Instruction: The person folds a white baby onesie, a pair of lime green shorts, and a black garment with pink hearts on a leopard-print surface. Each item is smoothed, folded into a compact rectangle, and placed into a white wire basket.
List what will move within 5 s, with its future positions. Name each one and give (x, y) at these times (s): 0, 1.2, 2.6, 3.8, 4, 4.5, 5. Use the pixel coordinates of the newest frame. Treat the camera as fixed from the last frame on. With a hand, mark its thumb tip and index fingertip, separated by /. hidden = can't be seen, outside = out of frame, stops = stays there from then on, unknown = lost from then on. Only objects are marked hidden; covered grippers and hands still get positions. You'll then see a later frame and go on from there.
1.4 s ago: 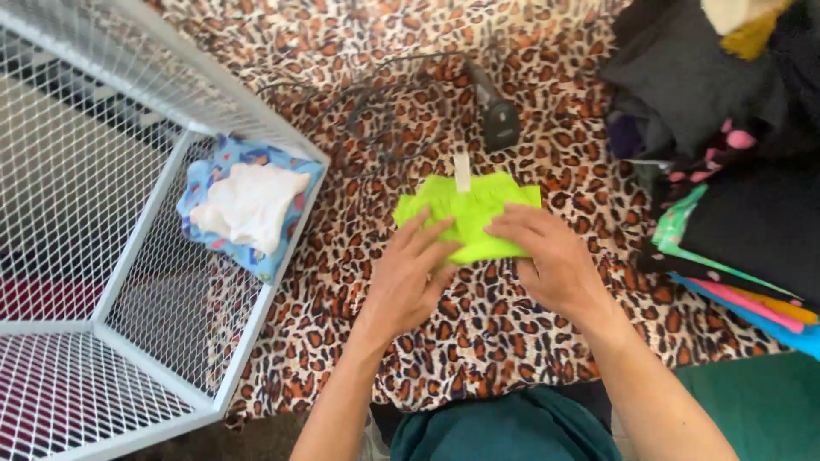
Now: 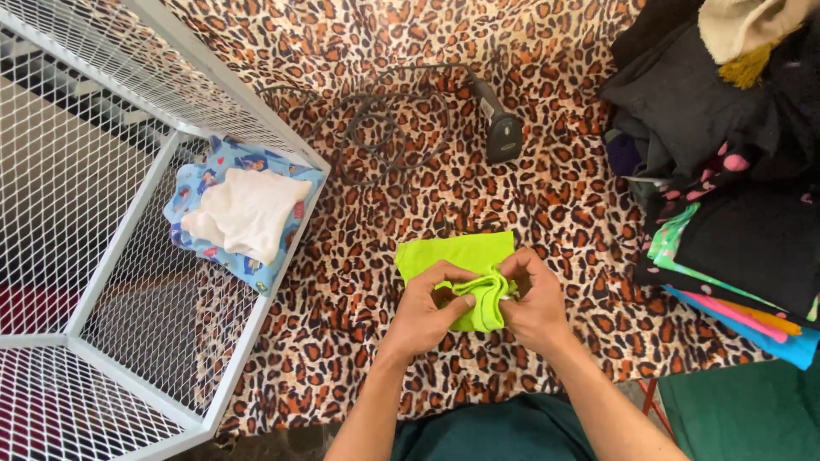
lime green shorts: (461, 275) (465, 293) (470, 302) (476, 305) (475, 307) (471, 319) (447, 293)
left hand: (473, 295)/(480, 275) (411, 284)/(367, 259) (447, 256)/(439, 264) (461, 286)/(456, 268) (455, 285)/(453, 278) (445, 305)/(455, 322) (402, 284)/(412, 302)
right hand: (483, 294)/(499, 273) (514, 272)/(543, 248) (465, 269)/(464, 255) (500, 257)/(504, 240) (496, 265)/(484, 265) (453, 303)/(443, 283) (458, 266)/(451, 265)

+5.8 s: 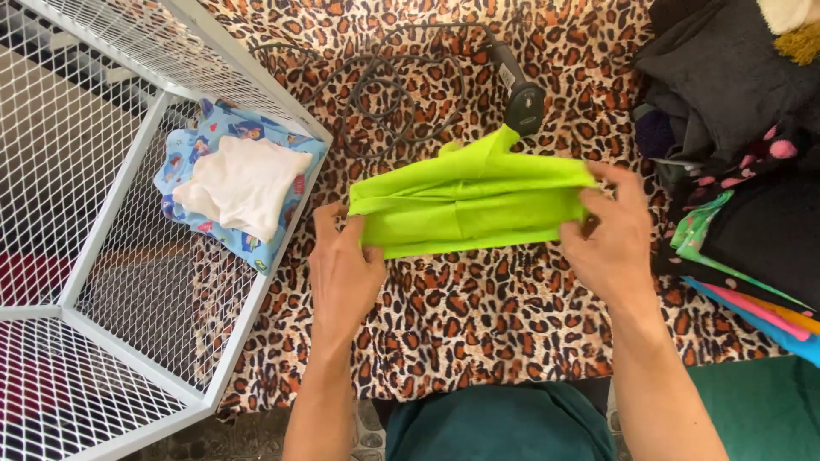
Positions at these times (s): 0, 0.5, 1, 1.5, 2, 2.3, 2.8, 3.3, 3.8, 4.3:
lime green shorts: (468, 199) (469, 220) (482, 206) (479, 166) (465, 211) (466, 226) (463, 213) (465, 233) stops
left hand: (364, 250)/(362, 221) (437, 242)/(439, 244) (408, 222)/(399, 204) (338, 158)/(349, 178) (412, 294)/(415, 270) (410, 309)/(399, 246) (386, 272)/(399, 270) (399, 297)/(400, 298) (452, 314)/(444, 305) (429, 287)/(434, 284)
right hand: (579, 222)/(575, 208) (478, 253)/(496, 204) (561, 187)/(547, 170) (599, 145)/(601, 138) (552, 282)/(537, 269) (541, 305)/(544, 240) (571, 255)/(563, 253) (555, 281)/(561, 283) (535, 301)/(532, 294) (545, 284)/(530, 289)

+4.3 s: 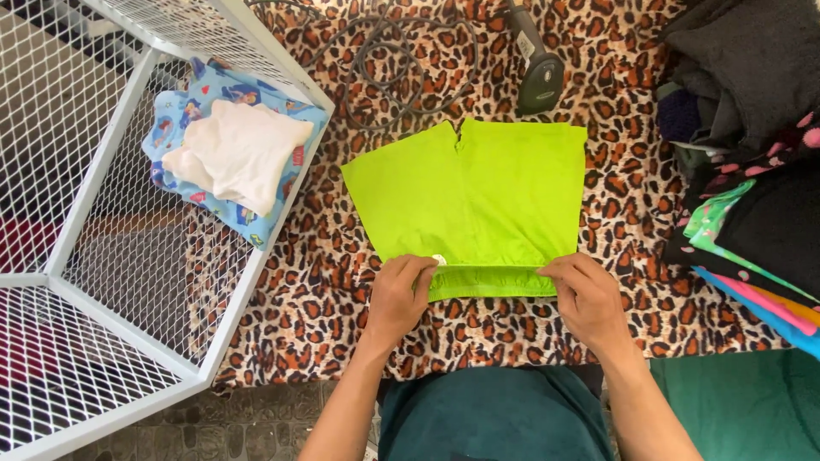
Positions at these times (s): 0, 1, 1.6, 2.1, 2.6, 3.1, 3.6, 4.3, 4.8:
lime green shorts: (471, 207) (497, 244) (473, 234) (470, 243) (469, 244) (471, 251) (473, 252) (474, 253) (481, 253)
black corded barcode scanner: (538, 70) (538, 70) (538, 70) (538, 70) (538, 70) (538, 70) (538, 70) (538, 70) (518, 77)
left hand: (433, 267)/(438, 264) (375, 208)/(377, 204) (442, 302)/(433, 292) (444, 248)/(447, 223) (477, 229)/(448, 192) (443, 188)/(457, 169) (466, 212)/(445, 224) (464, 217)/(457, 181) (482, 226)/(458, 178)
right hand: (553, 268)/(537, 273) (617, 164)/(630, 133) (570, 291)/(579, 282) (528, 250)/(546, 219) (514, 227)/(544, 185) (507, 182)/(499, 173) (477, 209)/(495, 216) (515, 186)/(531, 176) (492, 106)/(535, 38)

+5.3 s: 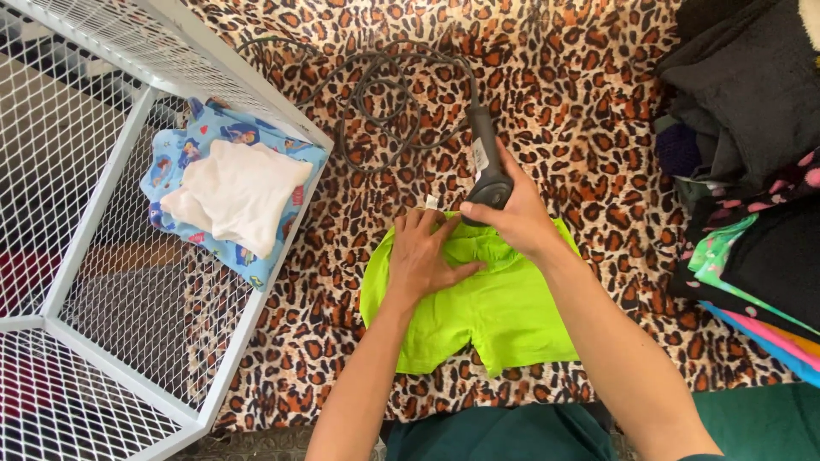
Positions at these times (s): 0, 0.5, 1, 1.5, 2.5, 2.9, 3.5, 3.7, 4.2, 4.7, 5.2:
lime green shorts: (474, 295) (476, 291) (483, 289) (474, 283) (474, 283) (479, 288) (438, 286) (426, 290) (427, 295) (428, 305) (483, 242)
black corded barcode scanner: (488, 173) (513, 143) stops
left hand: (479, 266)/(458, 221) (480, 258)/(456, 219) (422, 244)/(422, 226) (437, 286)/(431, 275) (522, 346)/(505, 276) (523, 215)/(559, 201) (420, 210)/(419, 210) (384, 220)/(396, 227) (388, 338)/(376, 328) (372, 347)/(362, 339) (356, 302)/(363, 298)
right hand: (461, 210)/(490, 139) (493, 171)/(542, 113) (549, 237)/(544, 217) (529, 294)/(529, 278) (537, 346)/(548, 301) (582, 333)/(602, 319) (446, 392)/(435, 375) (392, 378)/(380, 370) (443, 230)/(443, 212) (413, 227)/(400, 218) (630, 226)/(604, 212)

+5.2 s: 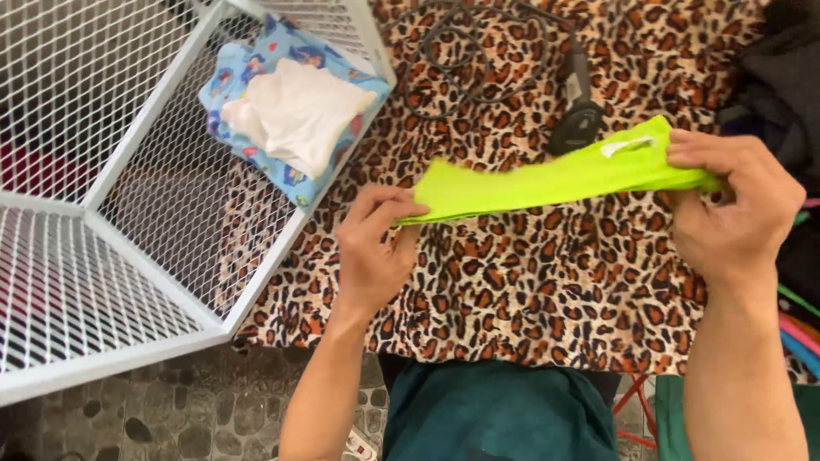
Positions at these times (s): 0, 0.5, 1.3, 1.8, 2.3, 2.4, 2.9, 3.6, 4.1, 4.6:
lime green shorts: (545, 182) (513, 227) (512, 226) (513, 225) (511, 225) (511, 228) (513, 227) (516, 225) (515, 224) (508, 219)
left hand: (416, 213)/(425, 209) (442, 252)/(452, 240) (518, 220)/(514, 176) (511, 236)/(516, 186) (522, 246)/(509, 181) (529, 244)/(509, 181) (531, 246)/(507, 179) (502, 236)/(489, 188) (502, 238)/(487, 187) (469, 246)/(467, 210)
right hand: (700, 180)/(678, 161) (597, 265)/(605, 238) (496, 230)/(518, 190) (496, 239)/(505, 199) (483, 243)/(500, 194) (512, 235)/(541, 187) (512, 236)/(536, 193) (490, 244)/(505, 201) (474, 253)/(494, 208) (489, 247)/(517, 194)

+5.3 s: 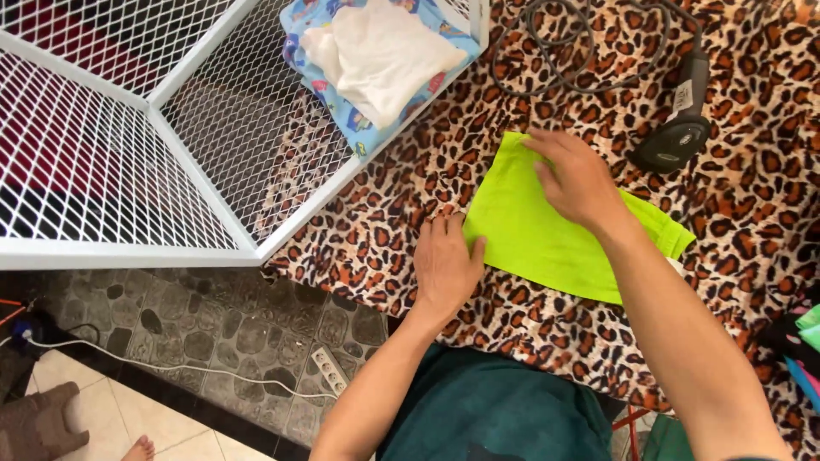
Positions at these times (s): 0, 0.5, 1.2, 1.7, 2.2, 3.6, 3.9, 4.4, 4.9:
lime green shorts: (564, 233) (589, 235) (597, 244) (624, 245) (654, 243) (573, 240) (573, 233) (553, 225) (383, 48)
left hand: (484, 240)/(461, 221) (511, 264)/(523, 260) (556, 304)/(536, 245) (565, 285)/(582, 270) (668, 308)/(685, 295) (540, 293)/(551, 248) (543, 255)/(556, 236) (512, 246)/(537, 231) (365, 118)/(377, 80)
right hand: (538, 167)/(524, 147) (597, 162)/(571, 153) (549, 202)/(543, 162) (617, 168)/(612, 174) (724, 241)/(682, 222) (576, 298)/(596, 256) (575, 277)/(580, 240) (615, 233)/(599, 223) (439, 38)/(417, 43)

